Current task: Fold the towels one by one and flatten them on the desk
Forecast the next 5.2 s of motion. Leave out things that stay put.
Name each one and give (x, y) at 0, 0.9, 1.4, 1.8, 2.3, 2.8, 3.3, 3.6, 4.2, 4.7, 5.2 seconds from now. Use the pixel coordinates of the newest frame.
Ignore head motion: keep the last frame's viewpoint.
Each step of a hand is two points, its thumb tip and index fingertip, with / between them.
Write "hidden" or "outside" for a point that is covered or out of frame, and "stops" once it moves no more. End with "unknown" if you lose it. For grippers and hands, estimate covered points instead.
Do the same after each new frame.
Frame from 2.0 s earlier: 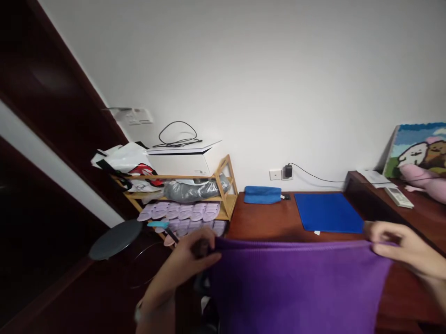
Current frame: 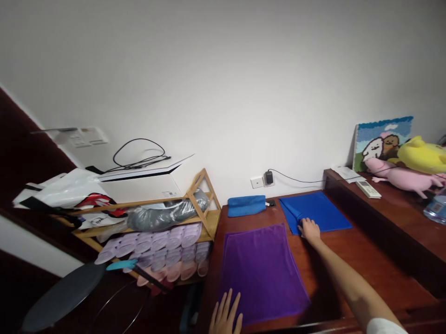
right hand: (301, 224)/(301, 224) (299, 225)/(299, 228) (289, 234)/(288, 226) (289, 225)/(288, 217) (296, 238)/(294, 228) (305, 319)/(296, 295) (279, 254)/(278, 242) (279, 253)/(278, 240) (280, 292)/(277, 274) (265, 258)/(265, 245) (261, 246)/(262, 235)

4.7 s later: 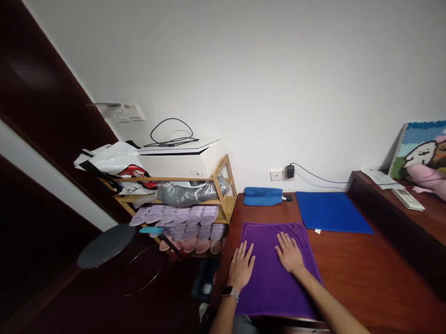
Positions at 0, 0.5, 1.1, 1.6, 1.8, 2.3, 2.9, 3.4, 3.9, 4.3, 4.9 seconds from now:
left hand: (252, 255)/(252, 243) (256, 233)/(256, 224) (250, 233)/(248, 223) (252, 233)/(248, 222) (254, 234)/(248, 222) (251, 231)/(245, 221) (256, 244)/(254, 232) (261, 268)/(259, 252) (263, 272)/(260, 254) (265, 278)/(263, 259) (262, 278)/(259, 260)
right hand: (278, 246)/(279, 234) (275, 235)/(276, 225) (286, 226)/(287, 218) (282, 236)/(284, 226) (287, 233)/(291, 224) unknown

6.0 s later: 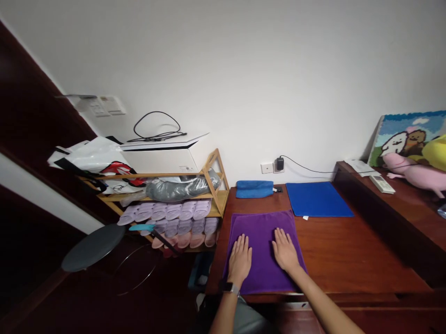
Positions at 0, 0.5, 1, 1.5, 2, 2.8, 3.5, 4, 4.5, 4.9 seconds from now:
left hand: (250, 248)/(248, 236) (239, 243)/(238, 233) (249, 228)/(247, 218) (237, 247)/(238, 244) (236, 273)/(234, 256) (235, 276)/(235, 260) (269, 223)/(269, 215) (245, 217)/(241, 210) (241, 216)/(237, 211) (278, 215)/(277, 208)
right hand: (274, 241)/(275, 229) (285, 232)/(288, 223) (267, 223)/(270, 215) (265, 219)/(264, 210) (265, 224)/(265, 215) (279, 217)/(280, 207) stops

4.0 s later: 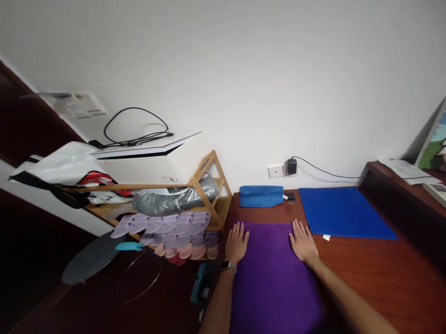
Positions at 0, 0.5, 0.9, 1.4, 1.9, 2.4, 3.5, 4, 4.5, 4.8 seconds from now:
left hand: (249, 233)/(245, 223) (245, 233)/(241, 224) (290, 235)/(289, 224) (242, 226)/(238, 218) (279, 234)/(277, 220) (246, 234)/(243, 224) (273, 260)/(267, 244) (241, 262)/(234, 248) (299, 282)/(293, 260) (242, 284)/(233, 265)
right hand: (290, 233)/(293, 222) (290, 234)/(293, 222) (292, 235)/(290, 223) (290, 234)/(292, 222) (291, 234)/(291, 221) (290, 233)/(291, 221) (294, 250)/(295, 235) (295, 266)/(298, 249) (299, 277)/(299, 257) (298, 274)/(300, 255)

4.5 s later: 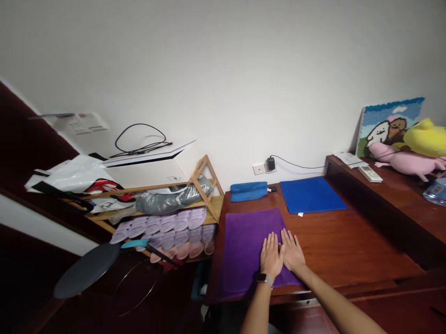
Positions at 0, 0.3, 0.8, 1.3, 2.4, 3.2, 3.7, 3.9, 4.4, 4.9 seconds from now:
purple towel: (256, 249) (256, 249) (256, 249) (256, 249) (256, 249) (256, 249) (260, 258) (263, 263) (322, 285) (313, 168)
left hand: (280, 247)/(276, 234) (238, 258)/(230, 246) (236, 259)/(230, 246) (265, 266)/(260, 250) (242, 261)/(240, 245) (228, 237)/(227, 228) (223, 305)/(236, 289) (225, 309)/(236, 297) (262, 238)/(261, 237) (287, 155)/(285, 155)
right hand: (281, 245)/(281, 232) (280, 243)/(282, 231) (285, 260)/(285, 245) (285, 261)/(285, 245) (271, 220)/(274, 211) (271, 218)/(273, 210) (307, 299)/(292, 284) (315, 293)/(301, 289) (394, 238)/(377, 232) (364, 140)/(357, 140)

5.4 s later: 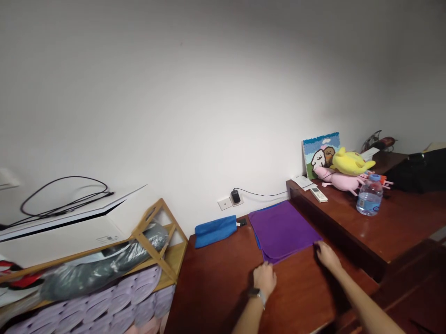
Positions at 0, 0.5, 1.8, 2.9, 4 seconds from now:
light blue towel: (215, 231) (215, 231) (218, 298) outside (257, 322)
left hand: (273, 273)/(275, 267) (200, 329)/(205, 313) outside/(223, 331) outside (142, 324)/(144, 322)
right hand: (320, 246)/(313, 243) (290, 294)/(284, 292) outside (274, 331)/outside (322, 245)/(324, 239)

